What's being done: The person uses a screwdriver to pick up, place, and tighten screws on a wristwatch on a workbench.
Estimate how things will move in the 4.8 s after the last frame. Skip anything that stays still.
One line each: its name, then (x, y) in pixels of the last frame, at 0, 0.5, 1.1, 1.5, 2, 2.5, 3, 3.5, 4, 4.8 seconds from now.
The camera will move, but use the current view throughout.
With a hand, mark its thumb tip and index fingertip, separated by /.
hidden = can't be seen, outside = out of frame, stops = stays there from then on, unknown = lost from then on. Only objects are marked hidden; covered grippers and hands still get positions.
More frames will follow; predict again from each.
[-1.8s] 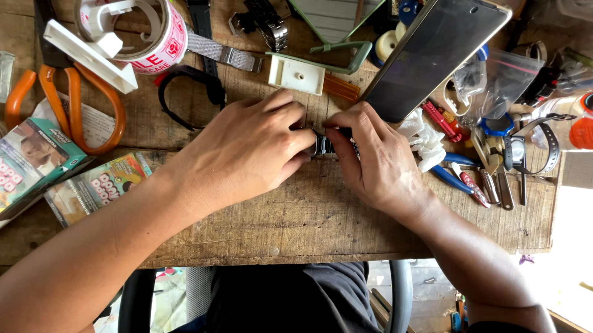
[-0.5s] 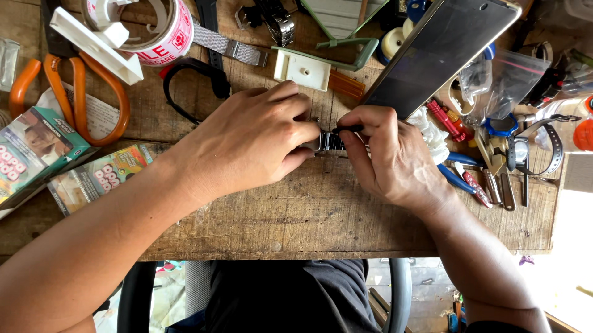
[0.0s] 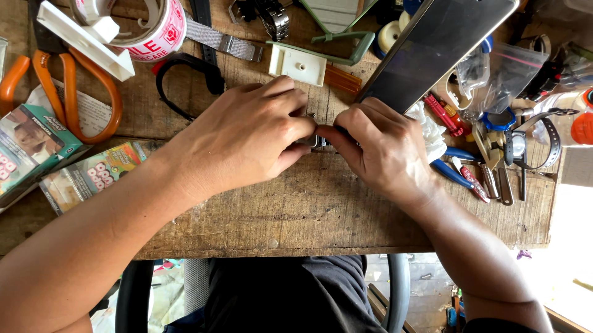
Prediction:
small black screwdriver: (342, 123) (340, 122) (337, 121) (341, 125) (370, 120) hidden hidden hidden (320, 148) (324, 143)
square wristwatch with dark metal link band: (311, 140) (311, 137) (310, 137) (308, 137) (307, 136) (303, 136) (303, 137) (298, 134) (292, 128) (293, 130)
left hand: (303, 151)/(290, 137) (298, 150)/(291, 135) (301, 151)/(292, 136) (302, 151)/(292, 133) (303, 151)/(287, 137) (302, 151)/(285, 135) (297, 153)/(283, 134) (293, 153)/(279, 134) (286, 149)/(280, 132) (284, 146)/(283, 134)
right hand: (321, 130)/(345, 128) (337, 126)/(326, 117) (325, 124)/(317, 99) (325, 125)/(328, 120) (359, 116)/(344, 110) (321, 121)/(315, 110) (320, 122)/(326, 115) (322, 125)/(330, 118) (307, 142)/(305, 135) (309, 142)/(311, 133)

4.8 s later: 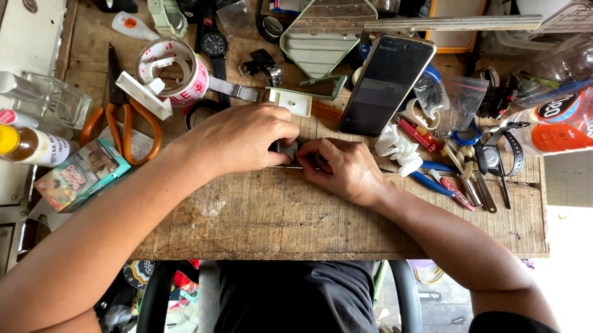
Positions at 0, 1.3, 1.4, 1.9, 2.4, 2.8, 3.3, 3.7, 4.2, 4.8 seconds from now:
small black screwdriver: (313, 159) (322, 153) (321, 152) (322, 155) (317, 158) (318, 160) (319, 154) (327, 133) (317, 139) (315, 142)
left hand: (280, 161)/(280, 154) (282, 161)/(278, 144) (277, 157)/(278, 142) (277, 155)/(264, 149) (280, 158)/(277, 144) (280, 158)/(278, 146) (281, 158)/(279, 145) (280, 155)/(270, 147) stops
right hand: (301, 159)/(301, 151) (303, 156)/(303, 147) (303, 156)/(302, 147) (303, 158)/(302, 151) (299, 157)/(301, 151) (298, 157)/(302, 151) (301, 156)/(298, 147) (325, 139)/(318, 110) (315, 145)/(320, 134) (310, 144)/(306, 137)

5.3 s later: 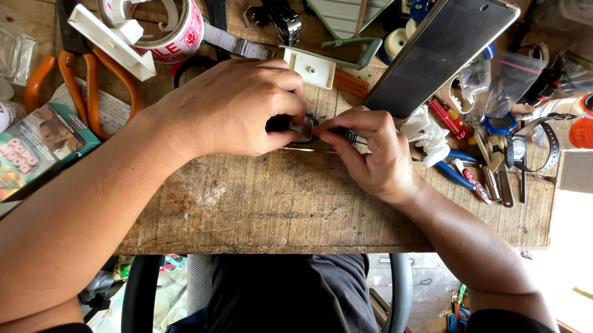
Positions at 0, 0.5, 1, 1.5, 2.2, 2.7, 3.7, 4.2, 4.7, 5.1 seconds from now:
small black screwdriver: (337, 130) hidden hidden hidden (333, 129) hidden hidden hidden (341, 146) (346, 132)
left hand: (297, 139)/(292, 126) (299, 141)/(285, 126) (301, 138)/(285, 128) (300, 136)/(281, 128) (298, 141)/(291, 128) (298, 137)/(282, 128) (299, 139)/(280, 127) (300, 138)/(288, 128) (296, 134)/(282, 130) (297, 137)/(282, 129)
right hand: (327, 136)/(340, 118) (319, 134)/(320, 107) (323, 138)/(328, 127) (322, 138)/(329, 125) (320, 138)/(327, 111) (319, 145)/(326, 127) (316, 146)/(319, 127) (315, 146)/(320, 125) (320, 140)/(336, 139) (326, 122)/(342, 123)

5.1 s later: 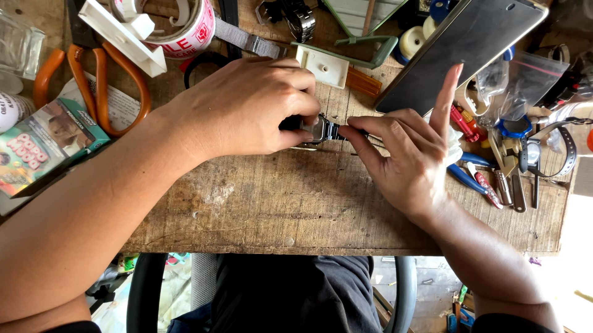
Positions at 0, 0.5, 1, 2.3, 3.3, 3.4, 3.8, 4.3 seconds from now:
small black screwdriver: (359, 132) (359, 132) (358, 133) (338, 139) stops
right hand: (339, 122)/(355, 123) (328, 153)/(336, 139) (356, 147)/(356, 98) (343, 142)/(343, 128) (341, 146)/(340, 134) (340, 147)/(343, 135) stops

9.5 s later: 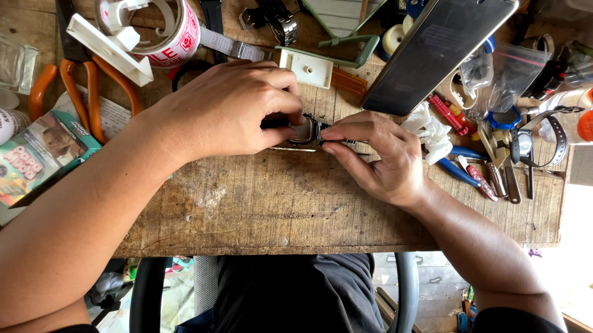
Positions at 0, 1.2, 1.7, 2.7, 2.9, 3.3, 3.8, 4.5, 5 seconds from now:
left hand: (299, 136)/(286, 127) (299, 136)/(283, 127) (301, 137)/(286, 125) (300, 137)/(288, 127) (300, 137)/(290, 124) (300, 140)/(299, 122) stops

